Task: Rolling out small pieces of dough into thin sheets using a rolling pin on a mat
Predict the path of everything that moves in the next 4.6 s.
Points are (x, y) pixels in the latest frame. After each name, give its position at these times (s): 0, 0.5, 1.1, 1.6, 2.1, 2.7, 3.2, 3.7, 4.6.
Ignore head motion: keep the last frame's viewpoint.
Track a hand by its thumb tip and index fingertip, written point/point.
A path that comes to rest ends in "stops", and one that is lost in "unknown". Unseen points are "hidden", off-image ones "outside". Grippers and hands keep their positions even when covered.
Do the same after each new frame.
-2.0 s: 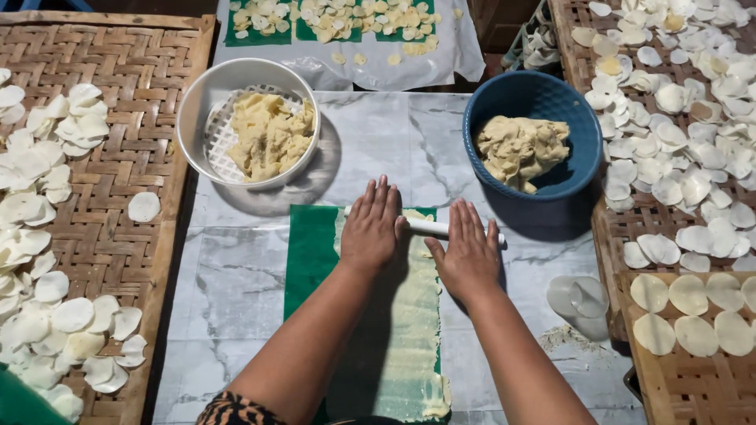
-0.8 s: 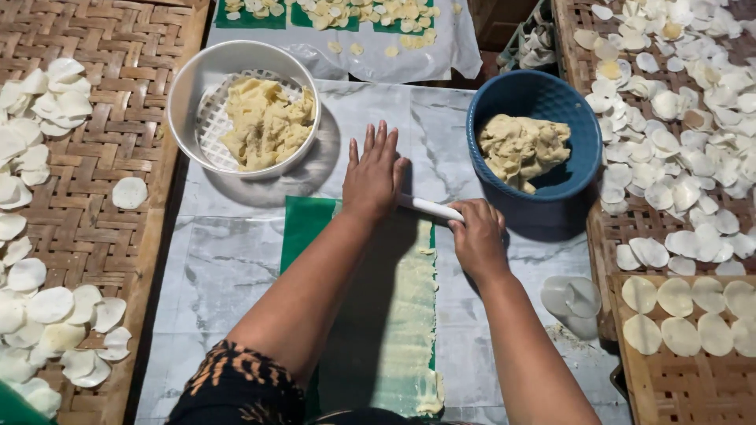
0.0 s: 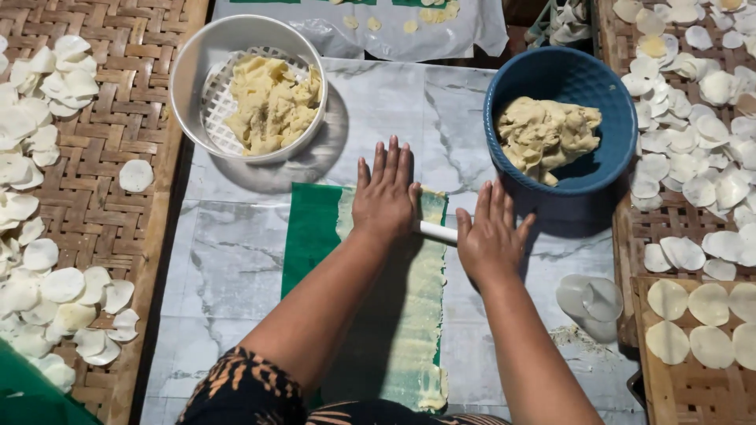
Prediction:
white rolling pin: (435, 231) (431, 233) (391, 330) (403, 367) (408, 384) (412, 320) (413, 318) (412, 362) (409, 277)
left hand: (417, 183)/(404, 148) (397, 282)/(404, 246) (358, 288)/(330, 251) (364, 368)/(342, 329) (366, 395)/(349, 354) (378, 273)/(355, 237) (382, 273)/(364, 237) (379, 347)/(362, 302) (404, 228)/(387, 195)
right hand: (459, 211)/(487, 188) (469, 255)/(474, 233) (440, 316)/(444, 294) (448, 379)/(465, 336) (455, 407)/(471, 362) (442, 281)/(466, 247) (441, 277)/(463, 244) (445, 374)/(455, 331) (437, 235)/(460, 204)

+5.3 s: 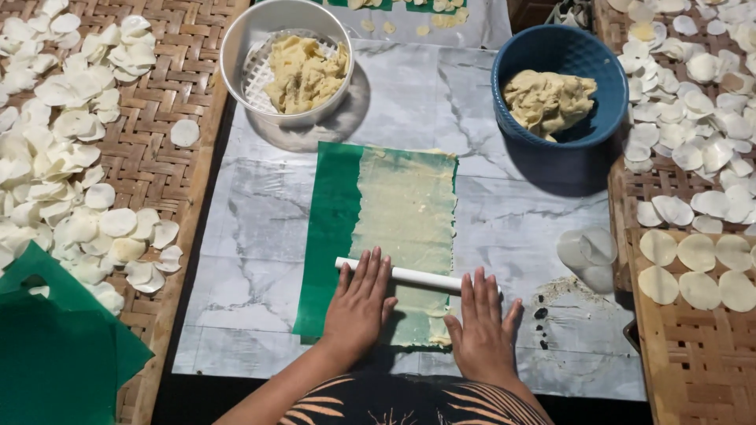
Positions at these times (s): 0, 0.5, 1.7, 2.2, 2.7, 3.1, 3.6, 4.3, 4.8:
white rolling pin: (418, 277) (421, 214) (431, 302) (431, 343) (434, 360) (443, 350) (509, 257) (479, 176) (479, 176)
left hand: (395, 298)/(383, 256) (412, 178)/(397, 146) (397, 247)/(377, 215) (388, 333)/(373, 295) (389, 365)/(379, 326) (398, 358)/(384, 321) (418, 272)/(404, 225) (407, 251)/(386, 204) (335, 193)/(331, 162)
right hand: (450, 312)/(469, 276) (447, 180)/(469, 155) (471, 261)/(476, 233) (458, 346)/(478, 307) (468, 375)/(479, 334) (483, 362)/(483, 352) (518, 301)/(537, 279) (560, 181)/(563, 188) (360, 108)/(362, 105)

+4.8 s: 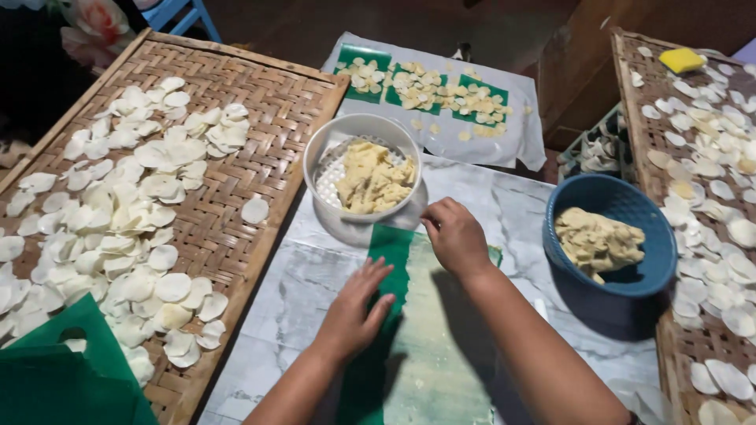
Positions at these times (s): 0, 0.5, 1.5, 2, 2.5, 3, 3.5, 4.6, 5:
white rolling pin: (542, 314) (542, 314) (542, 314) (542, 314) (542, 314) (542, 314) (542, 314) (428, 367) (413, 364)
small piece of dough: hidden hidden hidden hidden (432, 230) (445, 347) hidden (371, 375) (370, 371)
left hand: (391, 300)/(391, 269) (405, 222)/(386, 179) (395, 230)/(385, 176) (394, 235)/(382, 178) (411, 218)/(405, 173) (436, 313)/(474, 302) (431, 388)/(461, 346) (354, 370)/(358, 348) (362, 370)/(367, 357)
right hand: (424, 223)/(426, 220) (398, 179)/(402, 165) (394, 193)/(403, 187) (392, 202)/(399, 199) (438, 237)/(434, 218) (462, 316)/(469, 269) outside/(450, 367) (467, 420)/(464, 395) (449, 412)/(444, 384)

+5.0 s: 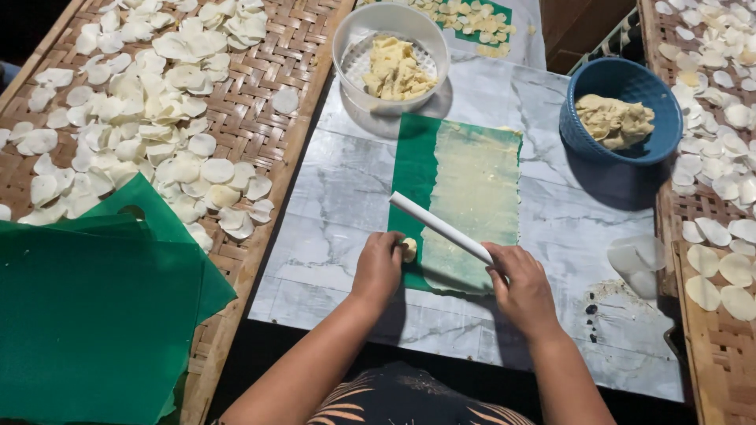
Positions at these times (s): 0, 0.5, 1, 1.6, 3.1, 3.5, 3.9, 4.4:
white rolling pin: (451, 235) (464, 225) (474, 222) (431, 244) (422, 248) (422, 251) (425, 257) (424, 283)
left hand: (401, 250)/(404, 240) (384, 246)/(400, 234) (416, 256)/(421, 237) (369, 217)/(364, 185) (393, 220)/(381, 186) (391, 220)/(381, 185) (392, 210)/(370, 176) (385, 250)/(373, 214)
right hand: (486, 270)/(483, 245) (503, 265)/(498, 240) (510, 266)/(505, 240) (468, 260)/(452, 239) (443, 236)/(465, 210) (442, 240)/(466, 214) (458, 223)/(473, 205) (447, 266)/(460, 237)

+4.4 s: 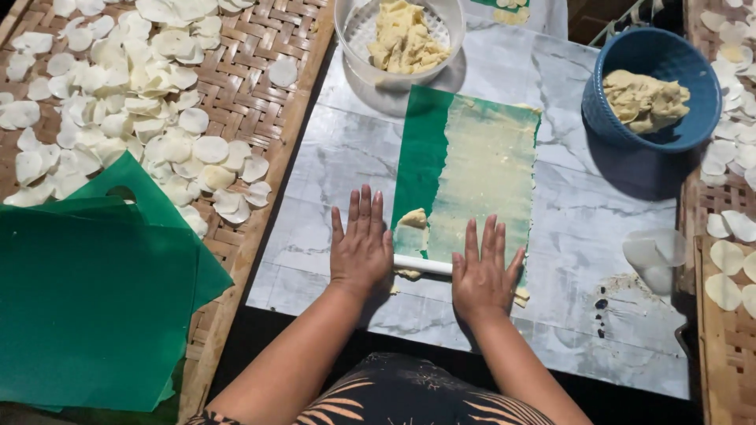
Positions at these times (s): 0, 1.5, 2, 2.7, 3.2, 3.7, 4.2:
white rolling pin: (430, 267) (435, 269) (442, 258) (434, 273) (432, 244) (434, 245) (429, 239)
left hand: (390, 233)/(377, 194) (396, 219)/(377, 182) (398, 254)/(398, 241) (401, 255)/(391, 220) (407, 196)/(390, 162) (408, 195)/(389, 162) (401, 217)/(395, 184)
right hand: (455, 250)/(471, 220) (449, 245)/(465, 255) (457, 266)/(456, 251) (439, 273)/(454, 237) (443, 215)/(458, 183) (444, 215)/(460, 183) (450, 228)/(467, 198)

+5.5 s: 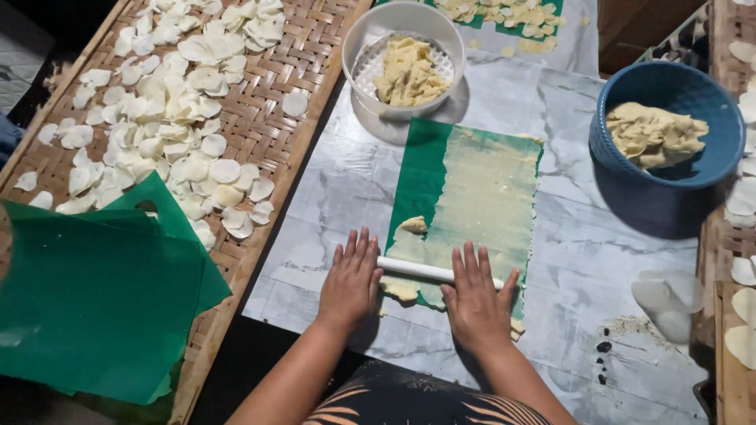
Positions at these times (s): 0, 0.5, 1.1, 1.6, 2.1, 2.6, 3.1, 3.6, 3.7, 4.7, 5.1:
white rolling pin: (430, 273) (425, 230) (414, 247) (422, 215) (415, 227) (411, 228) (410, 224) (415, 197) (412, 211) (406, 232) (406, 232)
white plastic basket of dough: (403, 59) (403, 59) (403, 59) (403, 59) (403, 59) (403, 59) (403, 59) (403, 59) (403, 59) (339, 61) (292, 37)
left hand: (380, 271)/(374, 238) (395, 183)/(384, 156) (384, 224)/(373, 187) (395, 179)/(385, 151) (385, 199)/(378, 166) (385, 205)/(375, 169) (383, 200)/(374, 169) (395, 146)/(375, 122) (393, 176)/(375, 148) (296, 99)/(293, 104) (273, 85)/(228, 75)
right hand: (445, 287)/(457, 250) (446, 199)/(462, 172) (429, 258)/(437, 245) (426, 223)/(442, 206) (428, 238)/(446, 204) (426, 242)/(445, 206) (423, 236)/(444, 206) (430, 173)/(455, 144) (428, 201)/(453, 171) (426, 242)/(449, 206) (425, 241)/(447, 205)

